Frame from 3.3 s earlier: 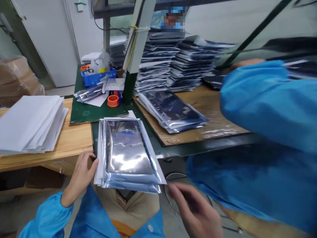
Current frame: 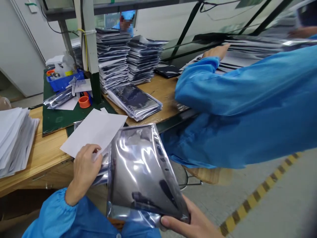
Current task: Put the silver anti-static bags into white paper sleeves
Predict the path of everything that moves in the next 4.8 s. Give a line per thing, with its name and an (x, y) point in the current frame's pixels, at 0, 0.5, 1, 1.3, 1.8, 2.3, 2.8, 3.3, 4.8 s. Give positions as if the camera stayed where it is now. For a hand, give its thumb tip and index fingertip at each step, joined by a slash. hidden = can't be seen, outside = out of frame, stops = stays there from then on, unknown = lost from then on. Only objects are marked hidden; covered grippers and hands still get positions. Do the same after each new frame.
silver anti-static bag: (145, 175) (123, 170) (120, 165) (121, 171) outside outside outside outside hidden
white paper sleeve: (94, 132) (91, 137) (83, 149) (83, 160) (59, 203) (82, 201) (89, 213) (91, 212) hidden
left hand: (95, 154)/(99, 150) (76, 167)/(75, 164) (88, 189)/(89, 190) (63, 195)/(72, 193) outside/(33, 235) (67, 225)/(68, 220) (74, 237)/(76, 237) outside unknown
right hand: (158, 215)/(152, 194) (126, 210)/(128, 195) (113, 197)/(119, 185) (103, 215)/(109, 198) (117, 213)/(112, 208) (114, 197)/(111, 194) (121, 213)/(118, 212) (119, 229)/(119, 215) outside

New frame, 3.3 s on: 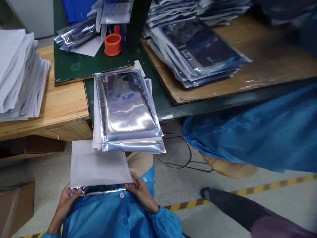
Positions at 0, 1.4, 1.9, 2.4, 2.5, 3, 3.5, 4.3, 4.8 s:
white paper sleeve: (99, 167) hidden outside outside stops
silver anti-static bag: (127, 108) (127, 108) (127, 108) (127, 108) (127, 108) (124, 103) (129, 100) (192, 130) (172, 142)
white paper sleeve: (97, 119) (97, 119) (97, 119) (97, 119) (97, 119) (97, 119) (97, 119) (107, 102) (109, 97)
right hand: (125, 185)/(124, 173) (110, 236)/(102, 204) unknown

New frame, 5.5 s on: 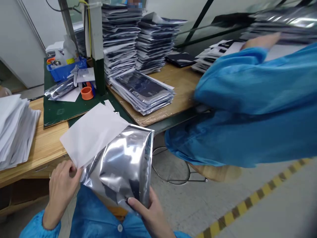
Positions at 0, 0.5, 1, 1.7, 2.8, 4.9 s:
silver anti-static bag: (121, 165) (124, 166) (109, 187) (91, 237) hidden hidden
white paper sleeve: (93, 134) (90, 141) (68, 159) (80, 200) (93, 215) outside
left hand: (80, 167)/(76, 171) (88, 184)/(91, 186) (55, 191)/(61, 186) (64, 215)/(66, 209) outside/(74, 235) (43, 171)/(42, 167)
right hand: (129, 198)/(131, 183) (118, 192)/(124, 179) outside/(97, 212) (114, 193)/(113, 190) (120, 213)/(121, 204) (140, 177)/(143, 178)

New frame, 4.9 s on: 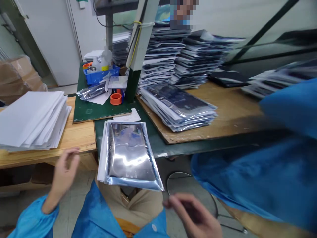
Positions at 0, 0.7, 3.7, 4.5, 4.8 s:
silver anti-static bag: (131, 154) (128, 151) (147, 188) (148, 183) (133, 192)
white paper sleeve: (103, 153) (103, 153) (117, 137) (108, 155) (92, 164)
left hand: (75, 156)/(74, 153) (108, 151)/(105, 153) (103, 173)/(115, 160) (111, 210)/(111, 217) (79, 184)/(83, 179)
right hand: (169, 191)/(170, 193) (152, 168)/(149, 165) (152, 231)/(153, 213) (133, 209)/(138, 200) outside/(117, 218)

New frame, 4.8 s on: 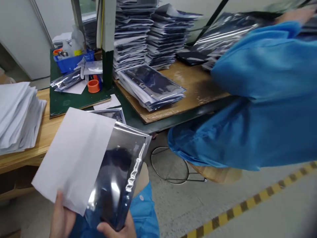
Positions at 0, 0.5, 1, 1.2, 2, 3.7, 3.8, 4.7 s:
silver anti-static bag: (116, 175) outside (91, 229) (93, 231) hidden hidden hidden hidden
white paper sleeve: (74, 159) (73, 194) (91, 195) (93, 196) (93, 199) hidden hidden (24, 86)
left hand: (60, 182)/(67, 176) (52, 210)/(54, 203) (75, 200)/(76, 193) (78, 204)/(78, 198) (75, 228)/(76, 214) unknown
right hand: (99, 228)/(104, 202) (129, 180)/(114, 180) (124, 188)/(122, 185) (126, 192)/(124, 188) (122, 205)/(123, 193) unknown

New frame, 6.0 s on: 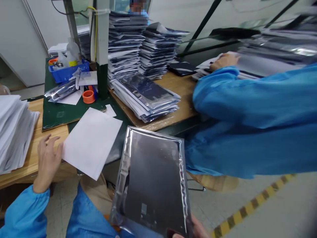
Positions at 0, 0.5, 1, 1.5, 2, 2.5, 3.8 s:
silver anti-static bag: hidden hidden (128, 188) (119, 173) (122, 175) (102, 209) hidden
white paper sleeve: (92, 142) (92, 137) (95, 139) (86, 148) (88, 155) (68, 180) (103, 220)
left hand: (67, 146)/(65, 143) (90, 156)/(95, 151) (82, 172)/(93, 156) (81, 187)/(81, 192) (87, 202)/(88, 213) (60, 212)/(59, 206) outside/(84, 235)

